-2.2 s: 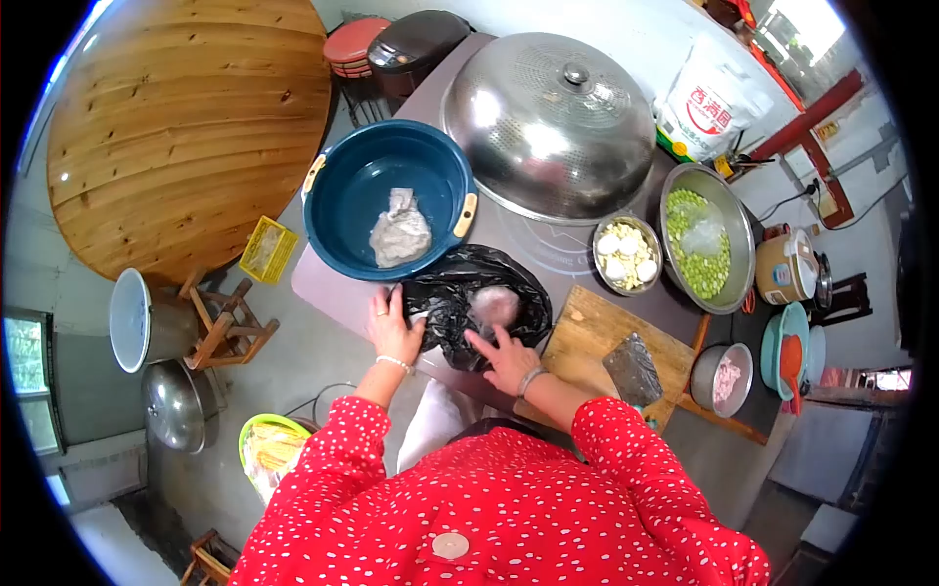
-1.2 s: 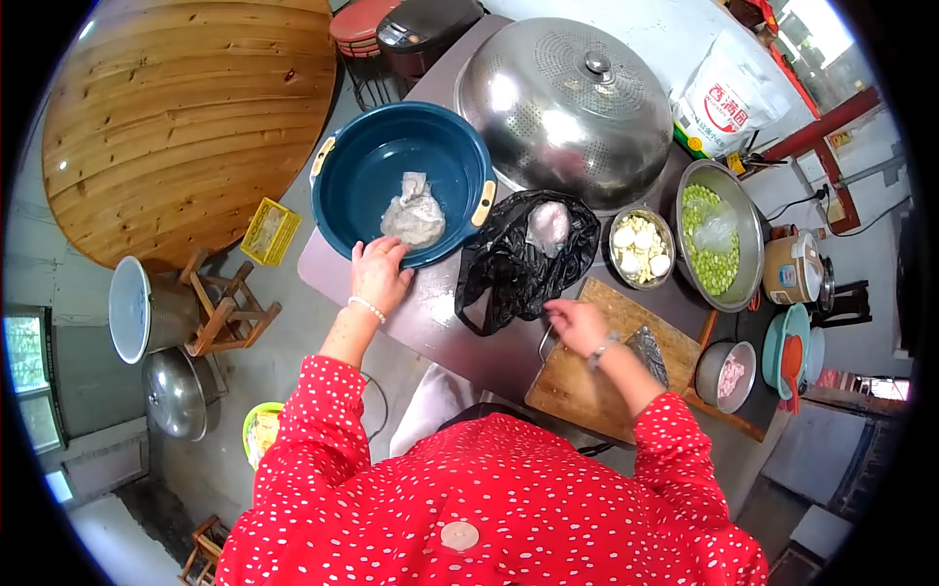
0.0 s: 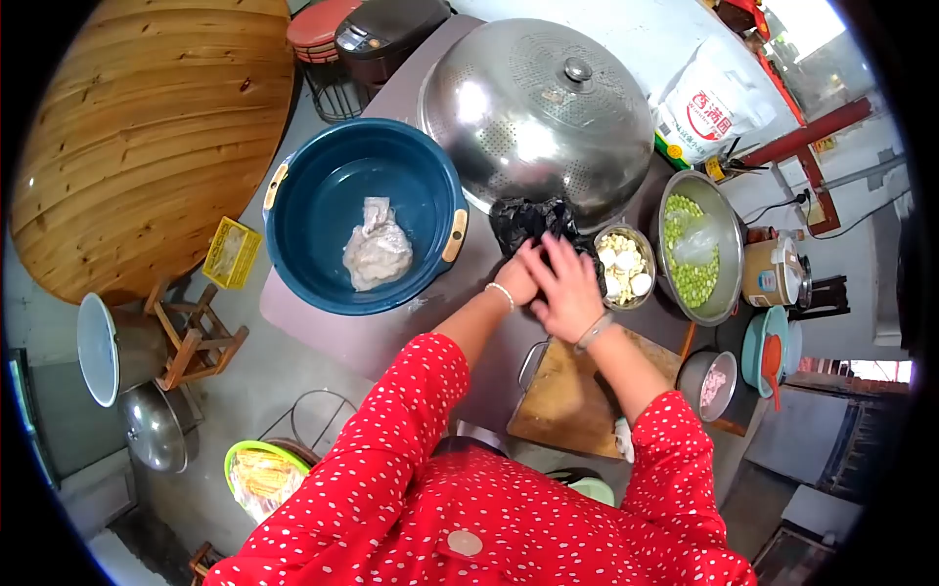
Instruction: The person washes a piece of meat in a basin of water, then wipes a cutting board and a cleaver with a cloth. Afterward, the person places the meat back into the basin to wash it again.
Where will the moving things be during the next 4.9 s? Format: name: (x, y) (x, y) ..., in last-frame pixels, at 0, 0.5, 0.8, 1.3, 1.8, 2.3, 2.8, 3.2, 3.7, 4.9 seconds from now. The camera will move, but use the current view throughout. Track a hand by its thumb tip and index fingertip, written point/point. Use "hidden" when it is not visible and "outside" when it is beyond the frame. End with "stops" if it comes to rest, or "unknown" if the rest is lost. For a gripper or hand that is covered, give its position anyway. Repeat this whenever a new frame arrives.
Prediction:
black plastic bag with meat: (534, 231) (541, 241) (542, 245) (552, 247) stops
dark blue plastic basin: (365, 215) (365, 215) (363, 216) (364, 214) (363, 213) (402, 263) (445, 325) stops
white dishcloth: (377, 249) (377, 249) (377, 249) (380, 243) (387, 250) (405, 303) (438, 364) (439, 358) (422, 313) (438, 330)
left hand: (542, 276)/(557, 250) (409, 324)/(416, 312) (387, 320)/(383, 293) (393, 276)/(389, 229) (390, 258)/(379, 255) (394, 317)/(394, 293) (429, 361)/(438, 330) (418, 360)/(430, 338) (411, 319)/(388, 300) (427, 318)/(439, 319)
right hand: (546, 297)/(534, 249) (557, 267)/(555, 247) (566, 274)/(563, 246) (522, 342)/(512, 312) (408, 264)/(410, 269) (464, 322)/(463, 313) (517, 417)/(526, 423) (444, 363)/(443, 347) (457, 319)/(461, 292) (446, 312)/(449, 311)

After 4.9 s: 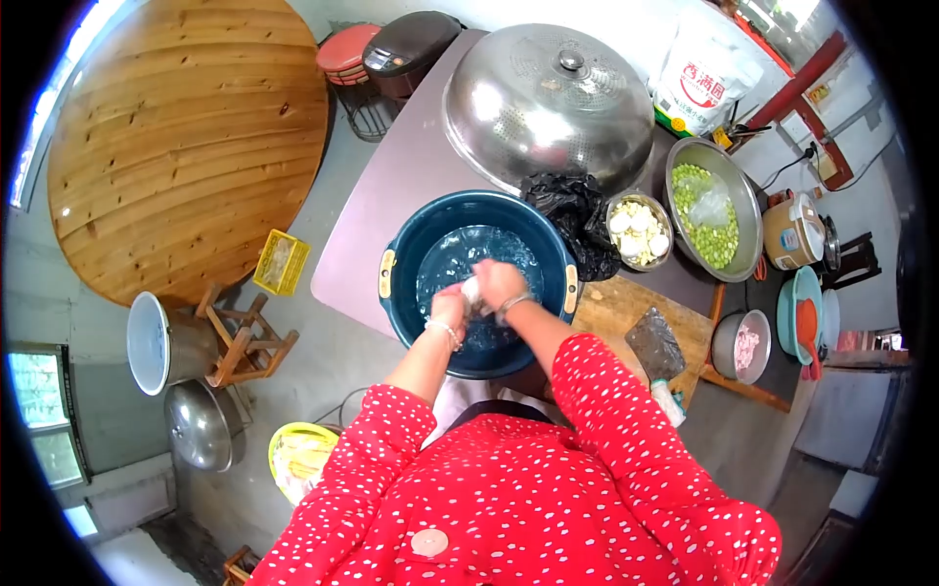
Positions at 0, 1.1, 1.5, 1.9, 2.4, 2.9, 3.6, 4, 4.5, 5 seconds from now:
white dishcloth: (472, 292) (479, 305) (478, 299) (476, 293) (450, 292) (446, 305) (475, 308) (473, 286) (471, 308) (480, 306)
left hand: (462, 281)/(472, 282) (439, 285)/(474, 278) (461, 285)/(475, 288) (456, 300)/(430, 288) (430, 276)/(464, 280) (483, 305)/(475, 297) (468, 273)/(469, 270) (487, 289)/(490, 280) (487, 322)/(490, 310) (479, 312)/(473, 307)
right hand: (478, 273)/(480, 274) (422, 320)/(423, 316) (454, 303)/(456, 295) (502, 286)/(503, 267) (444, 294)/(444, 284) (434, 312)/(435, 303) (478, 319)/(474, 315) (483, 307)/(466, 291) (482, 315)/(457, 302) (480, 308)/(486, 305)

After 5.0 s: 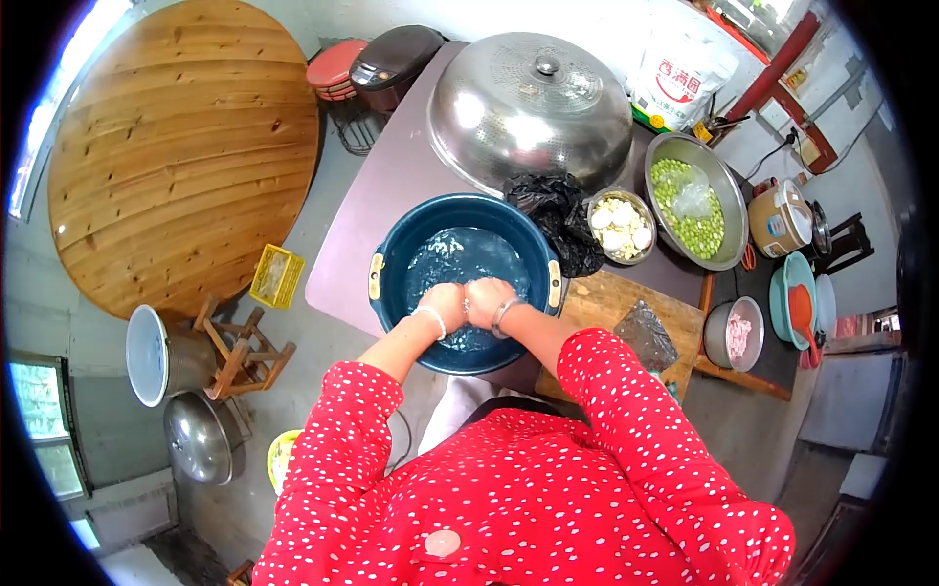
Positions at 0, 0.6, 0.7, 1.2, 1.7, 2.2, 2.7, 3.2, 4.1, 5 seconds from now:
white dishcloth: (467, 303) (461, 304) (450, 298) (537, 322) (658, 354) (685, 346) (681, 369) (717, 404) (719, 413) (625, 353)
cleaver with cloth-wrapped handle: (647, 340) (647, 340) (647, 340) (647, 340) (647, 340) (647, 340) (647, 340) (647, 340) (650, 347) (620, 354)
left hand: (466, 309)/(461, 305) (458, 299)/(458, 293) (448, 292)/(447, 285) (535, 326)/(529, 308) (667, 355)/(663, 345) (692, 374)/(685, 370) (674, 365)/(666, 370) (718, 429)/(718, 421) (656, 383)/(644, 380) (610, 397)/(595, 388)
right hand: (466, 304)/(473, 302) (451, 323)/(460, 319) (436, 304)/(442, 312) (545, 337)/(543, 315) (663, 352)/(661, 344) (695, 343)/(693, 335) (697, 365)/(696, 360) (708, 397)/(700, 389) (733, 411)/(737, 391) (627, 364)/(631, 361)

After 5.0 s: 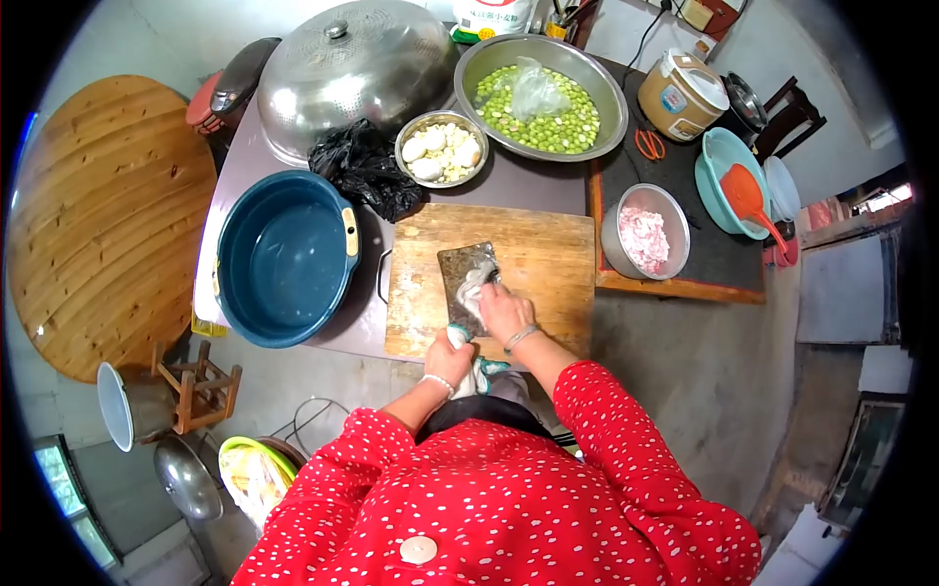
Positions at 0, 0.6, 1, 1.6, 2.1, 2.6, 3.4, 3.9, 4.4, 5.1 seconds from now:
white dishcloth: (477, 289) (494, 255) (450, 252) (509, 259) (465, 271) (491, 274) (558, 269) (481, 271) (473, 280) (488, 261)
cleaver with cloth-wrapped handle: (467, 292) (462, 294) (459, 300) (443, 270) (454, 250) (455, 256) (462, 287) (450, 301) (450, 306) (459, 323)
left hand: (468, 345)/(454, 337) (456, 341)/(439, 334) (451, 338)/(433, 330) (424, 323)/(419, 309) (455, 301)/(445, 293) (450, 307)/(446, 289) (428, 323)/(428, 310) (427, 337)/(417, 323) (428, 352)/(418, 334) (417, 354)/(417, 343)
right hand: (483, 301)/(489, 297) (500, 261)/(500, 241) (462, 262)/(465, 256) (517, 243)/(517, 236) (468, 288)/(471, 282) (494, 285)/(496, 276) (571, 254)/(573, 246) (497, 291)/(482, 274) (485, 303)/(474, 292) (505, 268)/(498, 258)

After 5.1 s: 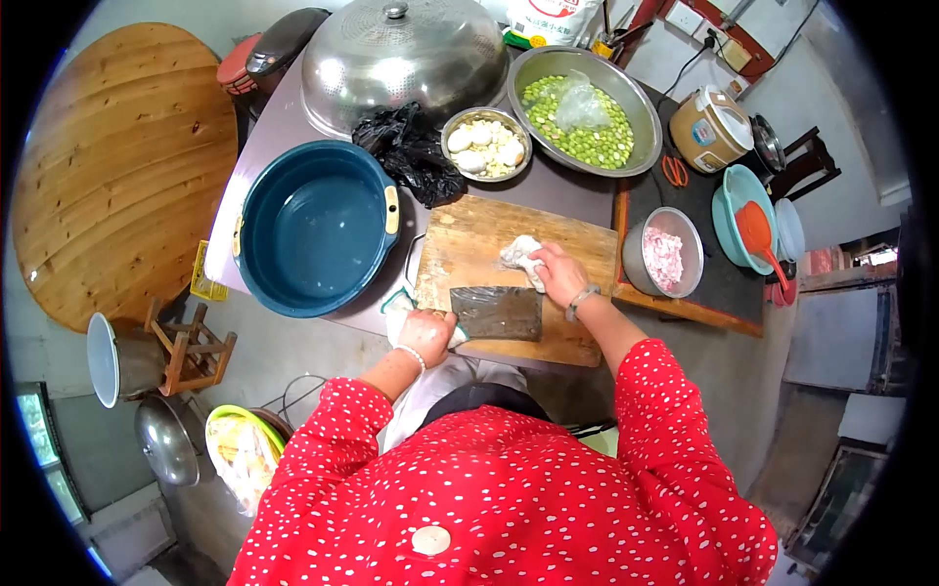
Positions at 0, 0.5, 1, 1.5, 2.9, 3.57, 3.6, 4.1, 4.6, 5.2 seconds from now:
white dishcloth: (522, 258) (488, 300) (500, 287) (476, 296) (491, 289) (504, 281) (507, 281) (526, 280) (527, 292) (506, 280)
cleaver with cloth-wrapped handle: (489, 314) (475, 313) (482, 326) (488, 326) (467, 327) (473, 321) (473, 320) (458, 305) (442, 256) (432, 268)
left hand: (442, 339)/(443, 329) (444, 339)/(445, 327) (433, 346)/(435, 335) (444, 341)/(446, 331) (414, 350)/(417, 337) (423, 345)/(424, 334) (423, 345)/(425, 334) (406, 351)/(402, 332) (417, 329)/(427, 303) (413, 340)/(418, 317)
right hand: (538, 267)/(532, 256) (478, 307)/(489, 300) (498, 287)/(488, 281) (472, 322)/(460, 312) (485, 276)/(481, 267) (506, 292)/(504, 285) (509, 291)/(508, 285) (543, 280)/(535, 274) (551, 272)/(544, 265) (522, 309)/(498, 286)

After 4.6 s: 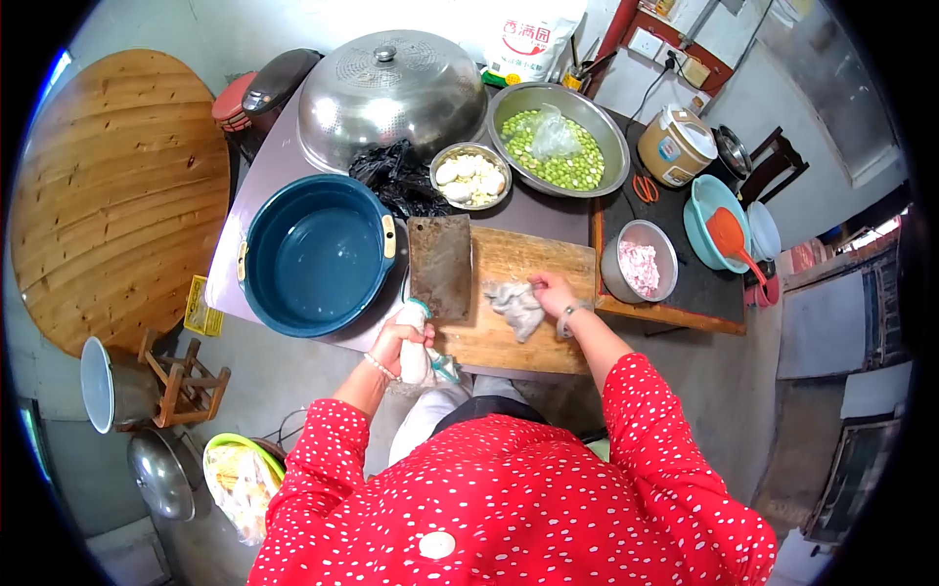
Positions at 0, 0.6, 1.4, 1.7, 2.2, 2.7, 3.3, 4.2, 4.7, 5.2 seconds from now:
white dishcloth: (515, 306) (496, 296) (474, 262) (506, 236) (525, 258) (523, 304) (510, 330) (486, 216) (440, 286) (533, 310)
cleaver with cloth-wrapped handle: (437, 272) (429, 284) (458, 290) (466, 296) (484, 285) (479, 272) (437, 250) (468, 291) (457, 248) (447, 221)
left hand: (418, 339)/(425, 316) (415, 350)/(418, 329) (450, 346)/(448, 327) (442, 356)/(444, 339) (452, 347)/(455, 330) (453, 330)/(454, 318) (422, 307)/(422, 299) (445, 356)/(445, 337) (448, 327)/(445, 307) (468, 282)/(459, 275)
right hand: (536, 286)/(529, 281) (511, 321)/(488, 302) (487, 289)/(476, 263) (522, 258)/(512, 230) (537, 239)/(518, 237) (528, 269)/(507, 273) (523, 298)/(495, 308) (516, 246)/(507, 217) (474, 301)/(456, 277) (471, 307)/(486, 267)

